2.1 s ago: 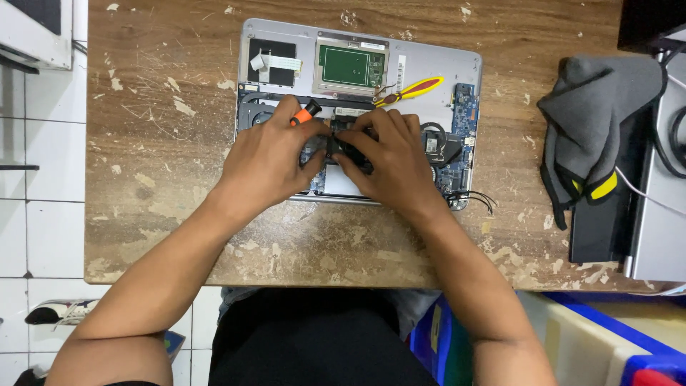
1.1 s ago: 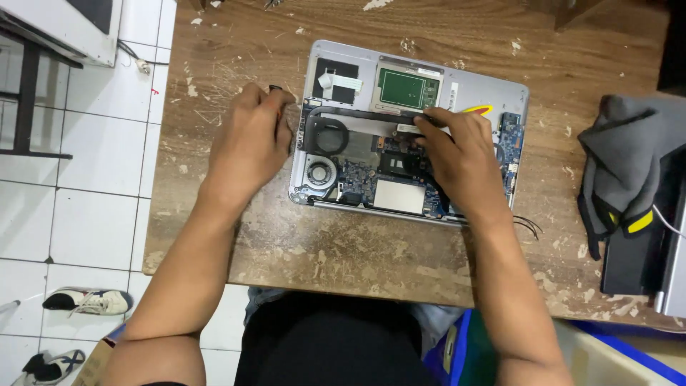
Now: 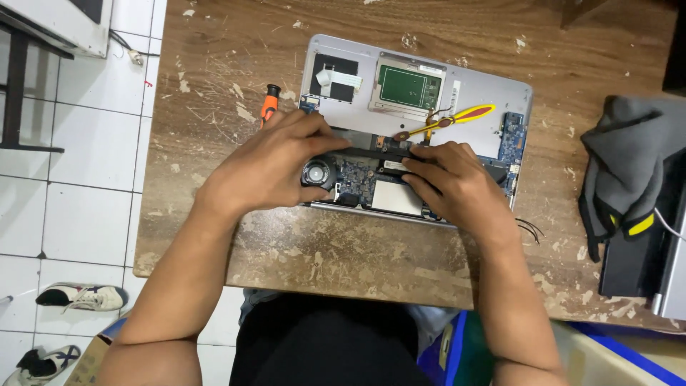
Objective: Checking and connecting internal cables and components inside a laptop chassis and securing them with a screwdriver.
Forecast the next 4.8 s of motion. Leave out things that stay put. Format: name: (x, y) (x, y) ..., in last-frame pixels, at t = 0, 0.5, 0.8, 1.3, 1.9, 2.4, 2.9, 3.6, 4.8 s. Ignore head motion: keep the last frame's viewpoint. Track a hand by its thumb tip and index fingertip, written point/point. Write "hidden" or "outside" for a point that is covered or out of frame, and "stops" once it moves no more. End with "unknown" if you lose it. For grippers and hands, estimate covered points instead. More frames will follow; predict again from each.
orange and black screwdriver: (267, 120) (267, 120) (267, 120) (267, 120) (267, 120) (267, 120) (267, 120) hidden (367, 149)
black heat pipe heatsink: (387, 155) (387, 157) (387, 157) (389, 158) (403, 161) (405, 161) (400, 160) (395, 160) (405, 161)
yellow toothbrush: (446, 122) (446, 122) (446, 122) (446, 122) (446, 122) (446, 122) (446, 122) (446, 122) (493, 117)
left hand: (328, 202)/(348, 144) (324, 203)/(345, 148) (323, 204)/(345, 150) (334, 193)/(347, 151) (388, 175)/(391, 162) (393, 171)/(398, 161) (394, 170)/(397, 160) (346, 139)/(345, 128) (377, 139)/(372, 91)
right hand: (407, 177)/(406, 163) (407, 179)/(404, 167) (406, 178)/(403, 167) (408, 175)/(406, 170) (455, 148)/(448, 152) (433, 167)/(435, 164) (422, 175)/(423, 165) (424, 169)/(423, 167) (510, 125)/(494, 115)

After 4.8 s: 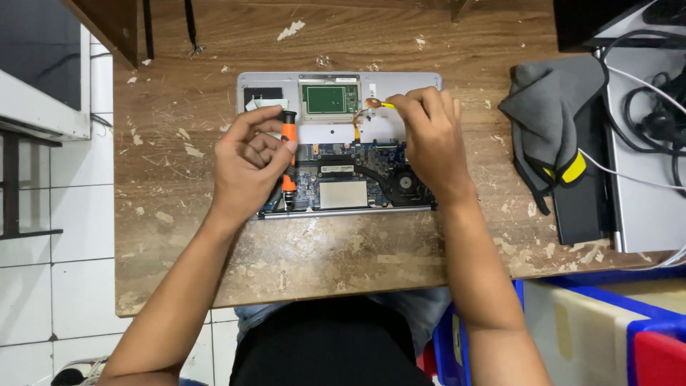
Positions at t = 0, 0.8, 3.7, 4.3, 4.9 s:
orange and black screwdriver: (288, 154) (357, 142) (418, 109) (420, 106) (424, 103)
yellow toothbrush: (390, 105) (436, 108) (494, 116) stops
left hand: (293, 144)/(278, 106) (357, 131)/(349, 100) (317, 20)/(317, 33) (354, 137)/(353, 116) (356, 151)/(353, 117)
right hand: (406, 108)/(391, 103) (428, 118)/(433, 98) (404, 111)/(415, 108) (406, 106)/(416, 104) (410, 104)/(424, 96)

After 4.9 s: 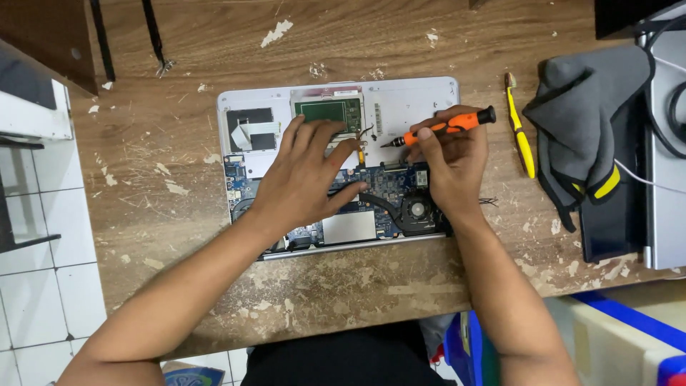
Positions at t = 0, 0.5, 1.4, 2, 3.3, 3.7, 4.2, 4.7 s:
orange and black screwdriver: (441, 128) (435, 129) (421, 136) (421, 134) (417, 147) (420, 151) (404, 168) (384, 174)
left hand: (361, 183)/(355, 145) (364, 183)/(365, 147) (354, 168)/(360, 154) (349, 166)/(349, 159) (351, 169)/(348, 165) (355, 173)/(352, 165) (351, 224)/(346, 193) (341, 206)/(345, 200)
right hand: (424, 130)/(440, 119) (416, 132)/(434, 122) (408, 143)/(421, 124) (407, 143)/(421, 125) (399, 158)/(416, 141) (401, 162)/(423, 135) (385, 181)/(440, 141) (374, 181)/(404, 148)

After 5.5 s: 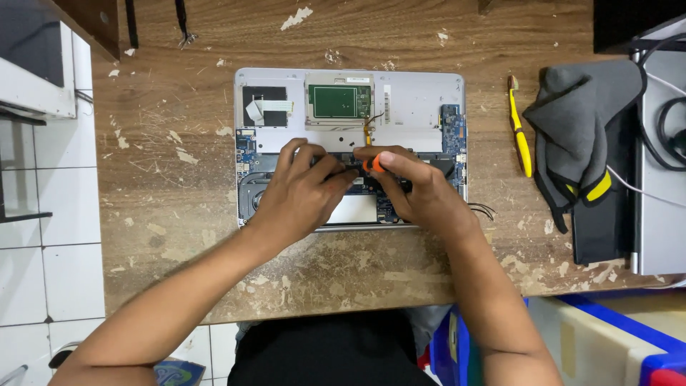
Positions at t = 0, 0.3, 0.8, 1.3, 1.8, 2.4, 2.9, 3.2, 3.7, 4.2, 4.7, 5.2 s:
orange and black screwdriver: (374, 164) (373, 163) (374, 163) (374, 165) (377, 157) (378, 159) (376, 161) (385, 156) (377, 161) (377, 161) (390, 155) (441, 131)
right hand: (369, 174)/(379, 148) (365, 172)/(376, 155) (364, 172)/(373, 152) (360, 178)/(371, 155) (369, 166)/(386, 143) (373, 168)/(394, 141) (362, 172)/(388, 146) (364, 166)/(397, 138) (368, 172)/(396, 146) (364, 169)/(387, 154) (374, 165)/(410, 137) (426, 136)/(495, 115)

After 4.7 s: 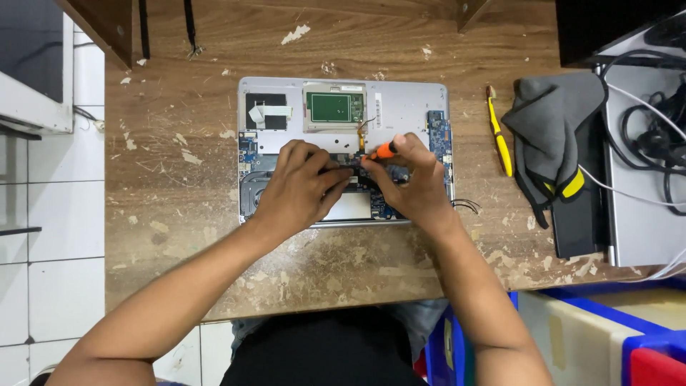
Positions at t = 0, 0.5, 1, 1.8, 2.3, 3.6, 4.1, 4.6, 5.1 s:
orange and black screwdriver: (382, 152) (426, 129) (417, 130) (392, 141) (391, 150) (378, 167) (371, 167) (344, 177) (328, 187)
left hand: (345, 182)/(344, 178) (346, 181)/(345, 178) (343, 180)/(344, 173) (344, 181)/(344, 174) (341, 178)/(339, 176) (341, 179)/(339, 172) (320, 226)/(321, 162) (312, 189)/(314, 168) (313, 187)/(316, 170)
right hand: (367, 163)/(399, 134) (413, 135)/(473, 113) (402, 135)/(460, 110) (385, 145)/(432, 109) (381, 156)/(434, 122) (366, 175)/(411, 152) (357, 179)/(400, 148) (335, 188)/(358, 163) (326, 195)/(328, 178)

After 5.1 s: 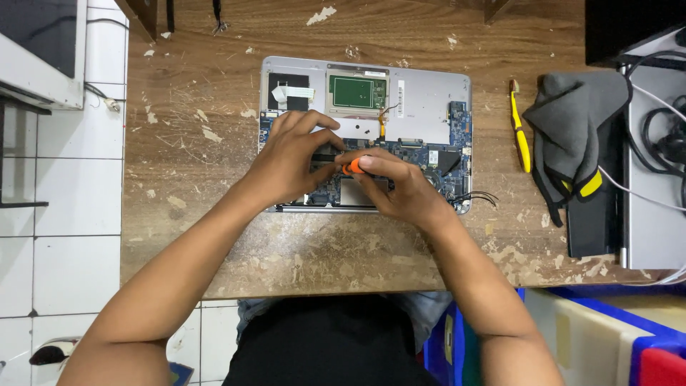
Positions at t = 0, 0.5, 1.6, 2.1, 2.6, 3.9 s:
right hand: (350, 176)/(358, 156) (350, 172)/(364, 148) (346, 173)/(361, 156) (339, 172)/(354, 138) (344, 170)/(357, 142) (335, 177)/(340, 160)

